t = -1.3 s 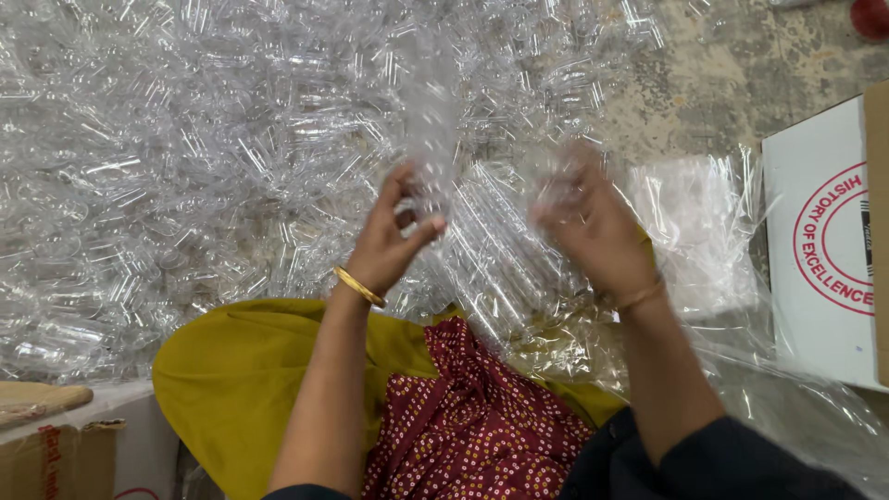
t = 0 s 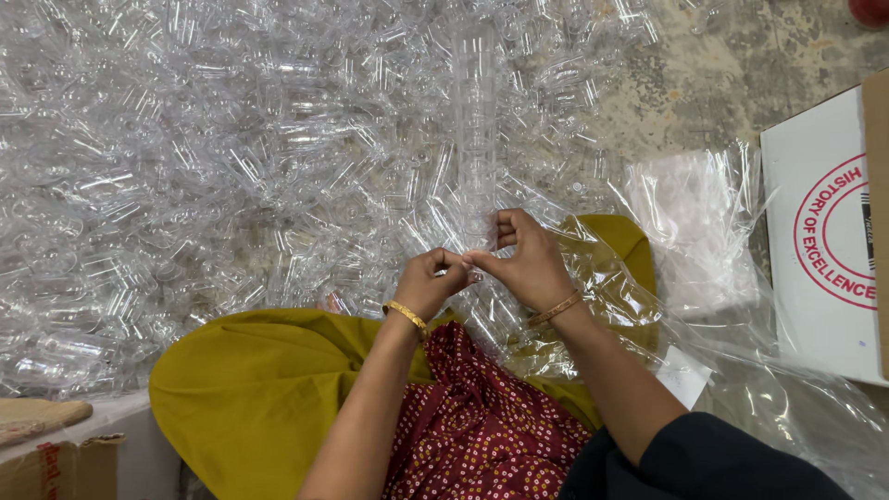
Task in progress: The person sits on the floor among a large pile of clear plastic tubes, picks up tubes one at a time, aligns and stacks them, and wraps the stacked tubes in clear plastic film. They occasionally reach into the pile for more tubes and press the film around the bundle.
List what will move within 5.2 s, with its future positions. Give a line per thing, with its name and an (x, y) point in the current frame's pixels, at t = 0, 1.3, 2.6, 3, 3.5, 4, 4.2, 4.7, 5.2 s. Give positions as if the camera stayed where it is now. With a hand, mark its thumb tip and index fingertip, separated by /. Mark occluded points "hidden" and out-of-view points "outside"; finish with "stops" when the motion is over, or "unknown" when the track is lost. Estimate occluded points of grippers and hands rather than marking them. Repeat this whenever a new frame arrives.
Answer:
long stack of clear plastic tubes: (476, 153) (433, 162) (445, 182) (450, 181) (458, 183) (643, 198) (798, 327) (694, 373) hidden
clear plastic bag of stacked tubes: (521, 278) (521, 278) (521, 278) (521, 278) (521, 278) (521, 278) (521, 278) (521, 278) (646, 339)
left hand: (464, 266)/(466, 269) (419, 158)/(420, 131) (415, 177)/(445, 163) (424, 180)/(450, 162) (429, 181)/(463, 166) (563, 291)/(560, 260) (651, 406)/(657, 389) (634, 329)/(696, 283) (762, 413)/(799, 363)
right hand: (467, 257)/(494, 221) (458, 277)/(485, 231) (476, 288)/(484, 254) (478, 287)/(485, 254) (485, 292)/(491, 257) (638, 307)/(664, 262) (737, 388)/(781, 358) (706, 429)/(734, 400) (701, 375)/(745, 350)

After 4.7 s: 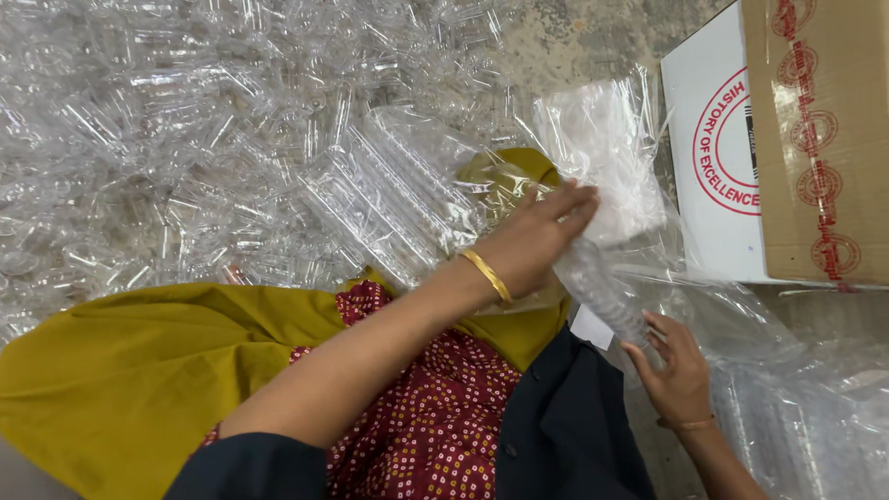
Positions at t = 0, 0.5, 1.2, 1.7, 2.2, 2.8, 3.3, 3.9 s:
clear plastic bag of stacked tubes: (424, 201) (474, 217) (460, 221) (477, 185) (500, 35) (494, 321) (467, 307) outside
left hand: (546, 256)/(596, 201) (661, 316)/(689, 264) (709, 332)/(744, 290) (435, 293)/(439, 256) unknown
right hand: (623, 344)/(645, 313) (613, 293)/(649, 263) (659, 241)/(702, 224) (689, 86)/(678, 77) outside (589, 302)/(576, 302) (518, 344)/(543, 326) outside

